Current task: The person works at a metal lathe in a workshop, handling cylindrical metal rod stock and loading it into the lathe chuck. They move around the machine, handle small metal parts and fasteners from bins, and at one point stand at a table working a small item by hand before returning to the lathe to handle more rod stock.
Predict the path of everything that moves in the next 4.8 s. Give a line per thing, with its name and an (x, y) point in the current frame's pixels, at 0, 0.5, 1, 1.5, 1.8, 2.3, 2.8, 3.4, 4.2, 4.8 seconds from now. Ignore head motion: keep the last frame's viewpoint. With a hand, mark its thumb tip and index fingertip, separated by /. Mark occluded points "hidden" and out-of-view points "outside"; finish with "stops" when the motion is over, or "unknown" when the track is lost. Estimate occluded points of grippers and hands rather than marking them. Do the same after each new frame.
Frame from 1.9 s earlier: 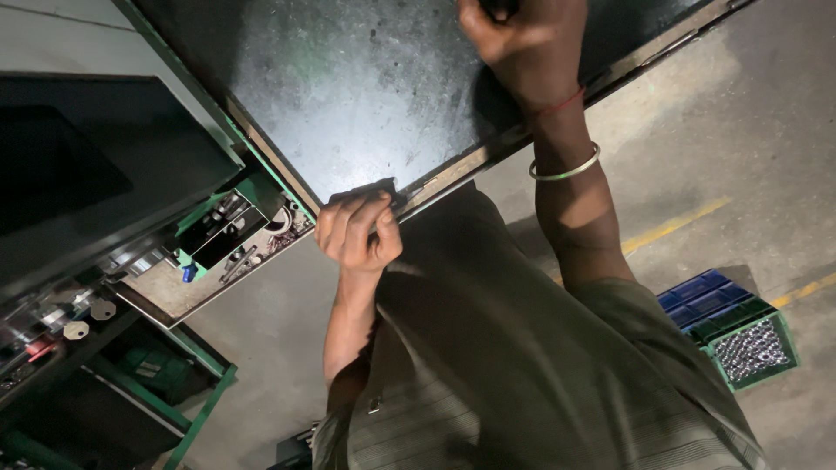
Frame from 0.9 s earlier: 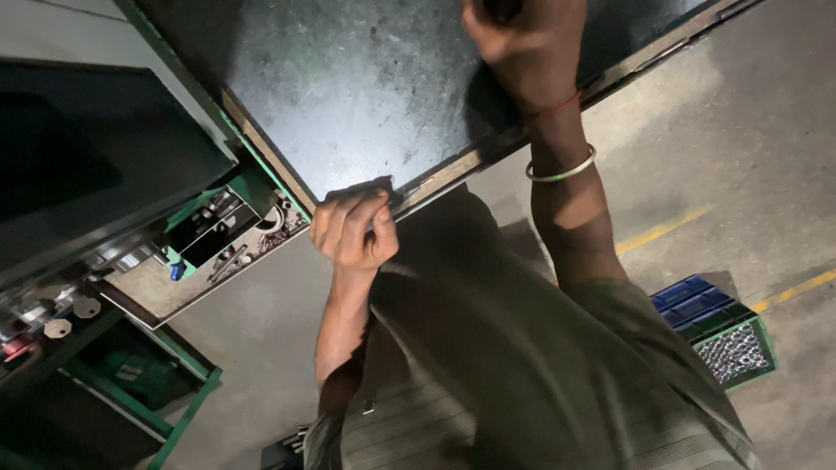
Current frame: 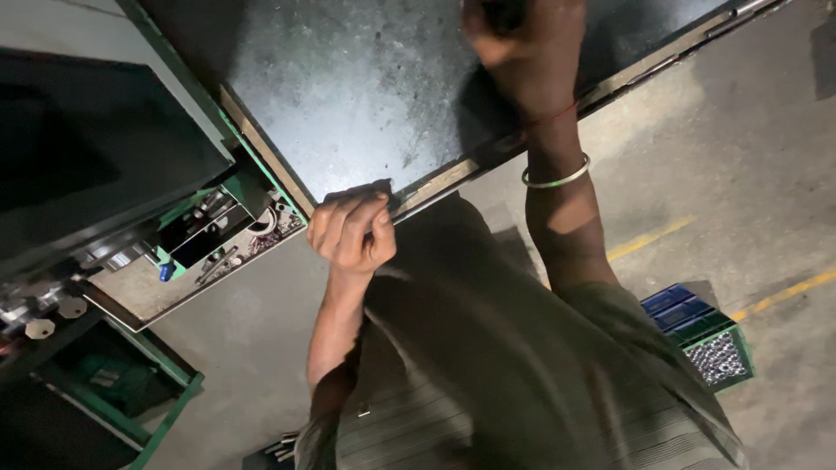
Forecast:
small cylindrical metal bushing: (499, 13) outside outside outside outside outside (490, 183) (366, 349) (334, 450) hidden
left hand: (382, 203)/(381, 198) (386, 190)/(387, 184) (392, 180)/(391, 173) (395, 176)/(396, 169) (397, 170)/(398, 167) (394, 165)/(397, 158) (413, 190)/(418, 179) (413, 192)/(409, 183) (442, 194)/(450, 177) (307, 390)/(324, 379)
right hand: (470, 4)/outside outside outside outside outside outside (480, 194)/(496, 186) (354, 349)/(366, 348) (333, 442)/(343, 450) outside

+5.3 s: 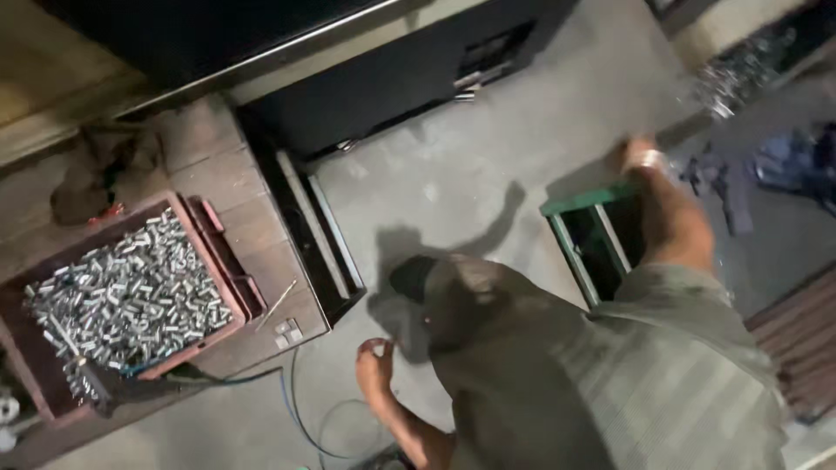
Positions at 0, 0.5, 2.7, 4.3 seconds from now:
small cylindrical metal bushing: hidden outside hidden (285, 105)
dark sliding lathe door with window and handle: (170, 46) outside (57, 312) (55, 273)
left hand: (391, 340)/(376, 335) (392, 239)/(375, 246) (80, 123)/(38, 163) (116, 103)/(100, 116)
right hand: (603, 119)/(629, 97) outside outside (307, 138)/(308, 135)

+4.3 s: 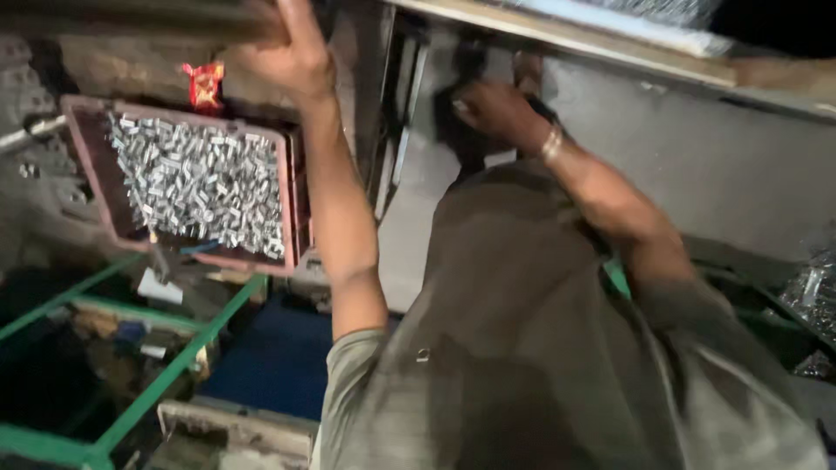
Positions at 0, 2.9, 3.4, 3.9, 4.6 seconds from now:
small cylindrical metal bushing: (461, 107) hidden hidden (358, 31) (358, 31)
dark sliding lathe door with window and handle: (131, 18) (185, 84) (189, 97) (212, 19) outside
left hand: outside (263, 60)/(215, 54) (264, 70)/(211, 65) (241, 49)/(185, 55) outside/(479, 52)

